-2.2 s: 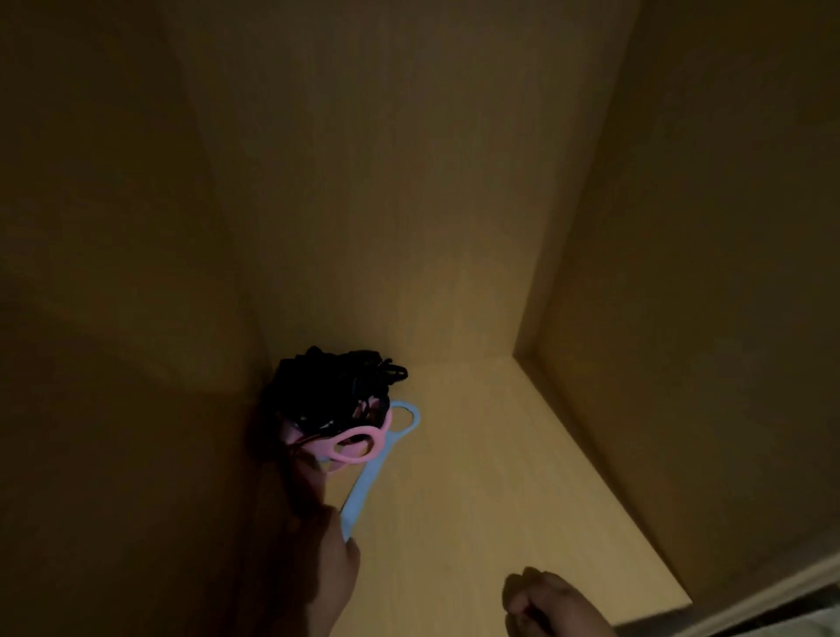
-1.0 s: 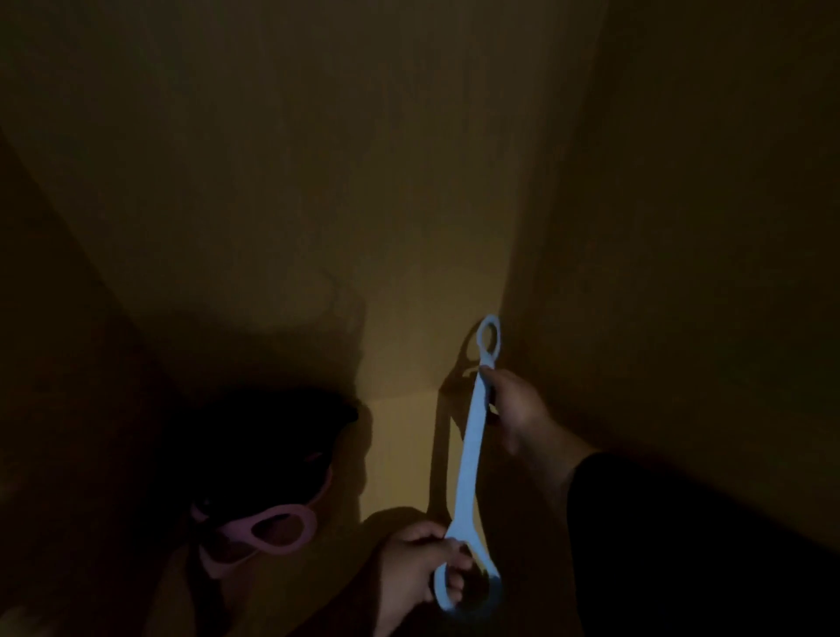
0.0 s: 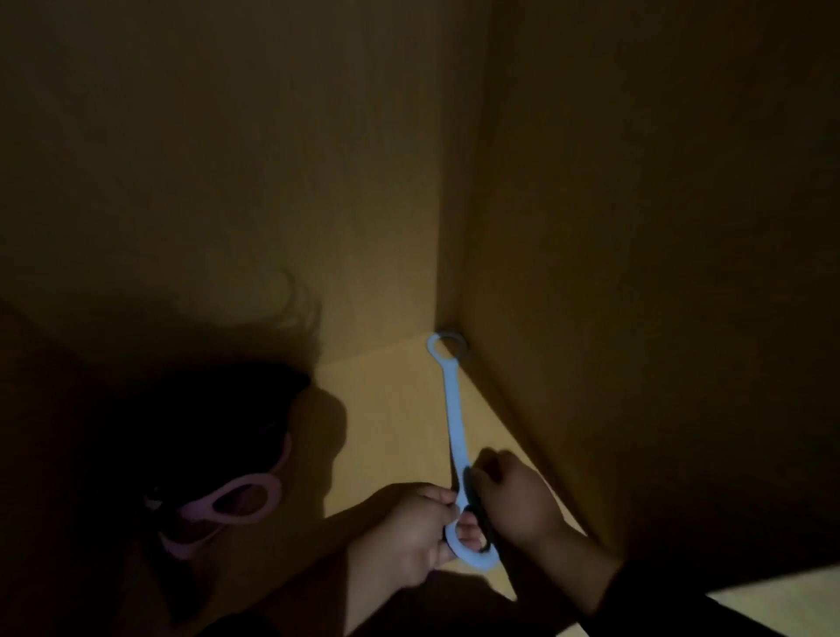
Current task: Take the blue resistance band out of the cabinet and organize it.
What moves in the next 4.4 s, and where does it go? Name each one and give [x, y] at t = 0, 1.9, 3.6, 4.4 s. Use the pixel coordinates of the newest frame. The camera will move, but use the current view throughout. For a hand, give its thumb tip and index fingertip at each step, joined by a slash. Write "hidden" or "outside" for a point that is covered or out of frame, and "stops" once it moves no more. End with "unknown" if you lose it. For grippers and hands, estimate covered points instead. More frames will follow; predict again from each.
red striped elastic strap with hooks: [193, 534] [193, 534] hidden outside

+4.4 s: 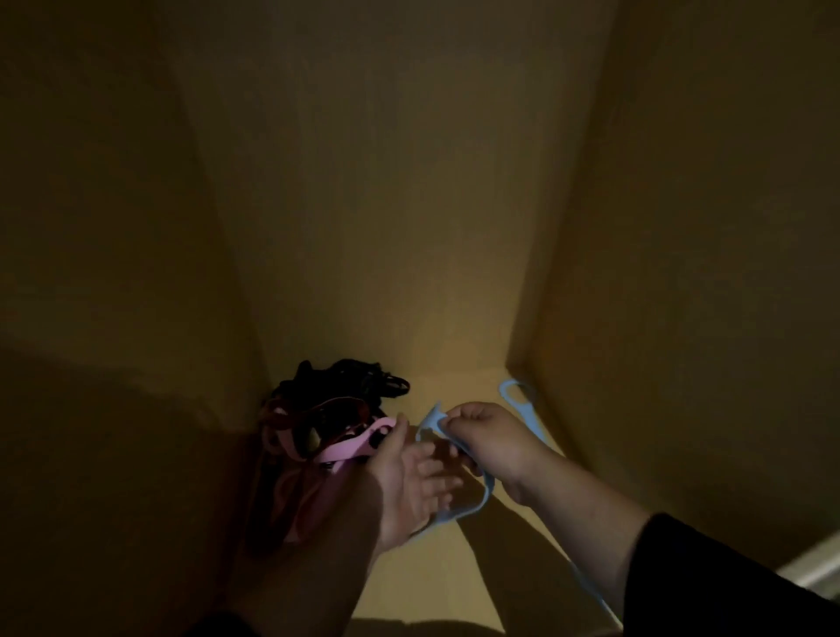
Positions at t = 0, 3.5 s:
blue figure-eight resistance band: [486, 489] [576, 484]
left hand: [412, 417]/[457, 450] [476, 428]/[485, 448]
right hand: [442, 425]/[447, 441] [530, 503]/[531, 507]

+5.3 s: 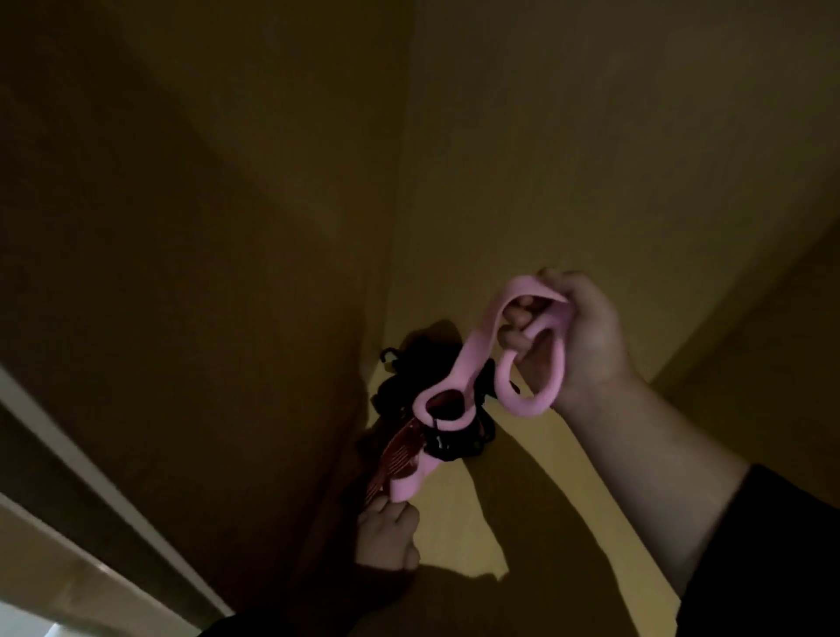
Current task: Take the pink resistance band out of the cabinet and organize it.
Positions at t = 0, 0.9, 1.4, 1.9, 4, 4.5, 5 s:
pink figure-eight resistance band: [505, 299] [615, 376] [540, 424] [564, 395] [614, 514] [632, 522] [619, 492]
red striped elastic strap with hooks: [396, 462] [367, 489] stops
left hand: [400, 590]/[398, 558] [493, 476]/[493, 468] unknown
right hand: [534, 276]/[534, 296] [693, 406]/[706, 409] [572, 442]/[605, 447] [632, 421]/[656, 431] outside/[644, 627] outside outside/[632, 627]

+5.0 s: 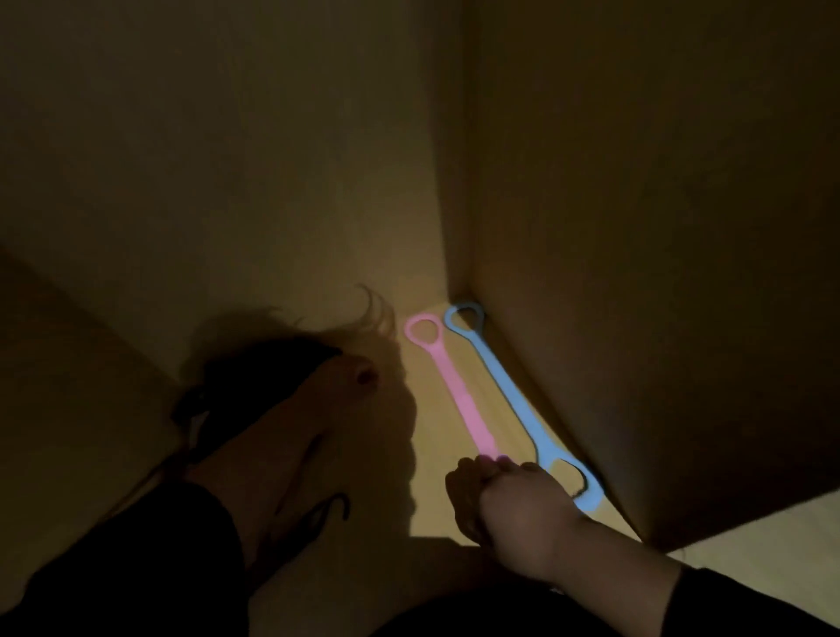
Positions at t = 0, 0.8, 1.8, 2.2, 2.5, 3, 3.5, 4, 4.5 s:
pink figure-eight resistance band: hidden [211, 552] [251, 554] [258, 556] [184, 362] [183, 264] [326, 311] [511, 351] [490, 402]
red striped elastic strap with hooks: [295, 532] [305, 520] [261, 567] [239, 589] [240, 591] [213, 615] outside stops
left hand: [373, 375]/[360, 381] [251, 577]/[211, 518] [179, 588]/[201, 571] [181, 586]/[203, 574] [213, 577]/[209, 565] [230, 573]/[235, 574] [286, 432]/[315, 434] [427, 354]/[457, 353] [435, 273]/[432, 264]
right hand: [482, 530]/[481, 509] [245, 547]/[255, 556] [256, 548]/[231, 509] [263, 542]/[248, 540] [184, 369]/[152, 378] [193, 315]/[154, 302] [324, 351]/[305, 344] [483, 373]/[460, 391] [495, 370]/[451, 407]

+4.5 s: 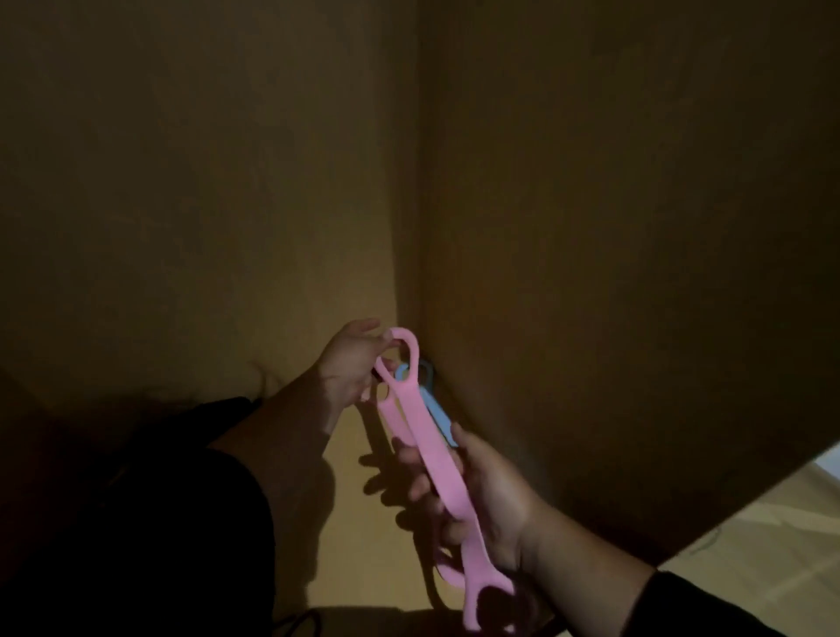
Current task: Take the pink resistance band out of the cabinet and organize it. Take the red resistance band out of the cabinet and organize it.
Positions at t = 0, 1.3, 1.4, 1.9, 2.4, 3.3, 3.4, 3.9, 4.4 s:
pink figure-eight resistance band: [440, 460] [409, 454] [407, 453] [411, 466] stops
left hand: [388, 335]/[386, 327] [375, 379]/[359, 380] [365, 395]/[353, 392] [365, 493]/[358, 470] [297, 609]/[309, 584] outside [167, 617]/[173, 617] outside/[35, 448] outside
right hand: [444, 428]/[403, 465] [424, 488]/[430, 475] [429, 497]/[429, 494] [448, 575]/[464, 568] [440, 579]/[437, 535] outside outside outside/[123, 584] [223, 623]/[232, 600]

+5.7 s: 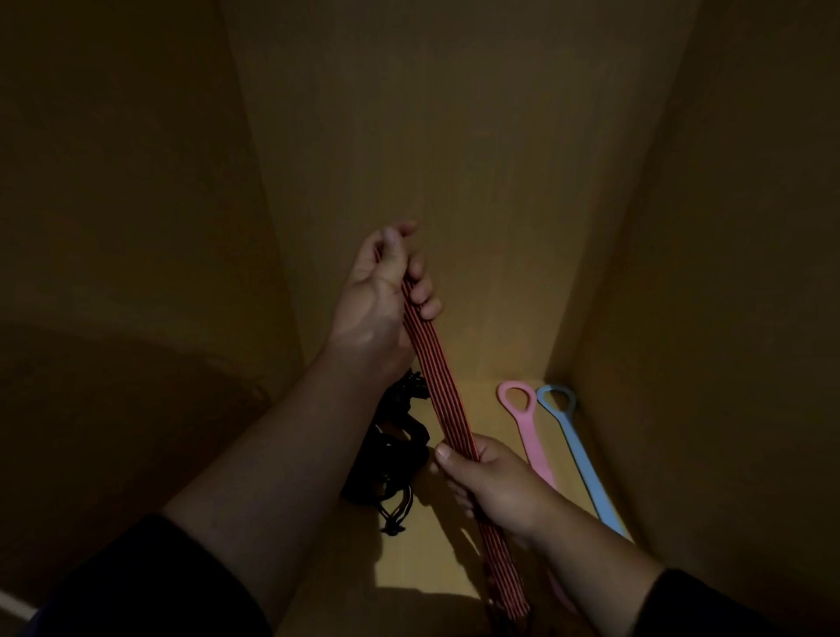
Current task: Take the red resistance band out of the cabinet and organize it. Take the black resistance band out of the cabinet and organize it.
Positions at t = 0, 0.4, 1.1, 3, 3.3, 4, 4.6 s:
red striped elastic strap with hooks: [449, 407] [489, 426] [509, 457] [493, 422] [492, 413] [492, 435] [492, 435]
tangled black elastic cord bundle: [390, 447] [390, 447] [390, 447] [367, 418] [366, 415] [359, 428] [344, 430]
left hand: [397, 226]/[419, 232] [387, 372]/[392, 359] [517, 475]/[532, 454] [430, 457]/[420, 431] [416, 456]/[387, 420] [346, 328]/[356, 340] [367, 409]/[363, 361]
right hand: [436, 445]/[432, 470] [457, 441]/[466, 451] [490, 403]/[509, 422] [483, 438]/[512, 415] [482, 450]/[501, 420] [399, 456]/[408, 421] [410, 328]/[392, 335]

